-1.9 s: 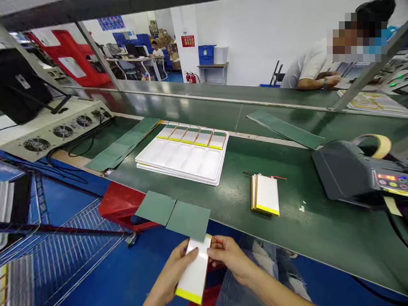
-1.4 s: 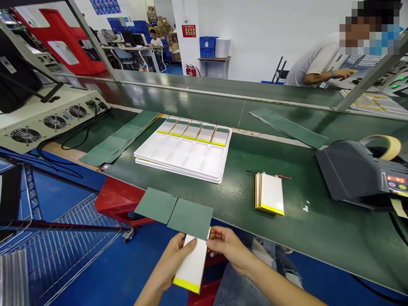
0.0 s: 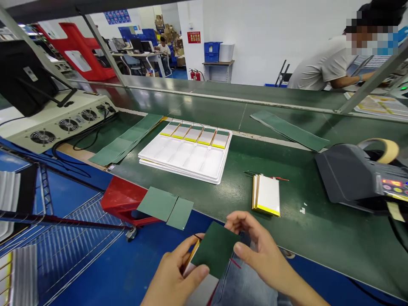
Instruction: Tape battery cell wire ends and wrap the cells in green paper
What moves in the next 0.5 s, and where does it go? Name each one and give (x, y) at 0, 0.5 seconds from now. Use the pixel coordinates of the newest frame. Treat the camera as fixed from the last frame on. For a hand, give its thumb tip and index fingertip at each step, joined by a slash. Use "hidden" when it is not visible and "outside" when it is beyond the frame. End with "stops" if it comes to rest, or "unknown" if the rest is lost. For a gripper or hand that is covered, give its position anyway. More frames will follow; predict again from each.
white battery cell with yellow edge: (203, 274) (261, 285)
green paper piece: (216, 249) (276, 286)
left hand: (208, 266)/(206, 237) (264, 292)/(244, 229)
right hand: (232, 246)/(228, 228) (276, 262)/(278, 264)

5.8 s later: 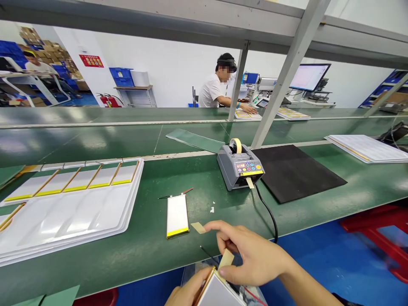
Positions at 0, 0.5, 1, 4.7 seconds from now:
white battery cell with yellow edge: (218, 295) (212, 297) (207, 299) outside
beige tape strip: (226, 261) (213, 270) (201, 278) (189, 305)
beige tape strip: (198, 228) (224, 204) (208, 226) (206, 287)
right hand: (228, 272)/(203, 233) (228, 264)/(224, 211) (215, 280)/(209, 233) (212, 285)/(216, 296)

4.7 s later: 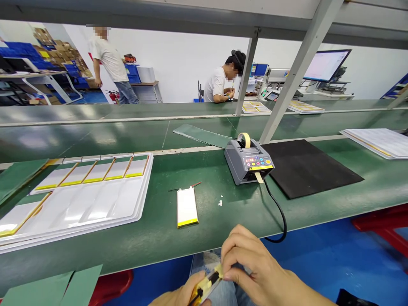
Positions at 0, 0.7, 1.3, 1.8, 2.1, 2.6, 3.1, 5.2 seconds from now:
white battery cell with yellow edge: (207, 289) (185, 297) outside outside outside outside outside (41, 219)
green paper piece: (81, 288) (81, 288) (81, 288) (81, 288) (81, 288) outside outside (55, 202)
beige tape strip: (203, 286) (177, 269) outside hidden hidden hidden hidden hidden
beige tape strip: (219, 271) (197, 266) outside hidden hidden hidden hidden hidden
right hand: (224, 270)/(228, 280) (195, 290)/(198, 274) outside outside outside outside outside unknown

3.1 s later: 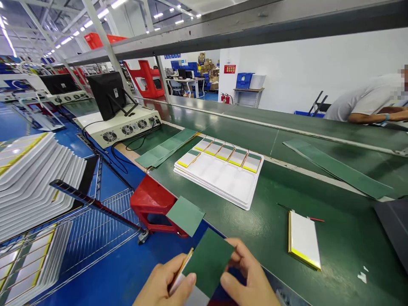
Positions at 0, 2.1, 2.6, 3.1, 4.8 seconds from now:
white battery cell with yellow edge: (193, 285) (197, 162) stops
green paper piece: (209, 261) (203, 156) stops
left hand: (199, 273)/(203, 267) (202, 153)/(198, 151) (203, 156)/(200, 149) (182, 159)/(179, 158) unknown

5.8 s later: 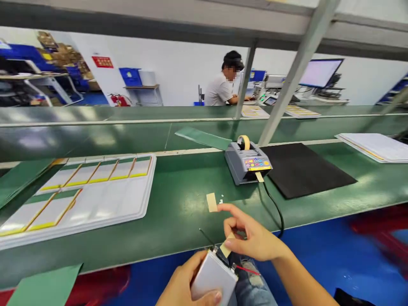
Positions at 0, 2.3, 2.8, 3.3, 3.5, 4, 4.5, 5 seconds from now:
white battery cell with yellow edge: (213, 282) hidden hidden (202, 269) (202, 285) (205, 298) (200, 284) (206, 282)
beige tape strip: (212, 202) hidden hidden (232, 217) (235, 261) (238, 264) (225, 244) (225, 263)
beige tape strip: (226, 247) hidden hidden (210, 238) (212, 246) (219, 254) (206, 249) (214, 268)

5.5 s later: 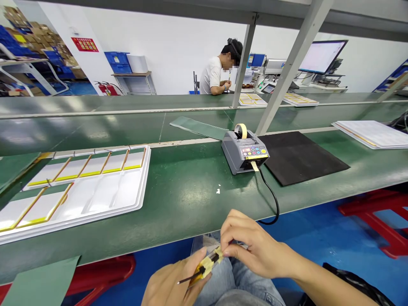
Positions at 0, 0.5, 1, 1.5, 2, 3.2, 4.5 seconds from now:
white battery cell with yellow edge: (205, 269) (187, 273) outside outside outside outside outside
green paper piece: (48, 284) (48, 284) (48, 284) (48, 284) (48, 284) outside (97, 273)
beige tape strip: (219, 253) (206, 249) (123, 292) hidden hidden hidden hidden
beige tape strip: (205, 267) (187, 256) (102, 304) hidden hidden hidden hidden
left hand: (204, 276)/(202, 252) (193, 270)/(186, 247) outside/(121, 298) outside outside outside (65, 289)/(104, 262)
right hand: (224, 249)/(225, 258) (203, 254)/(203, 249) outside/(126, 297) outside outside outside/(64, 302) (75, 294)/(71, 257)

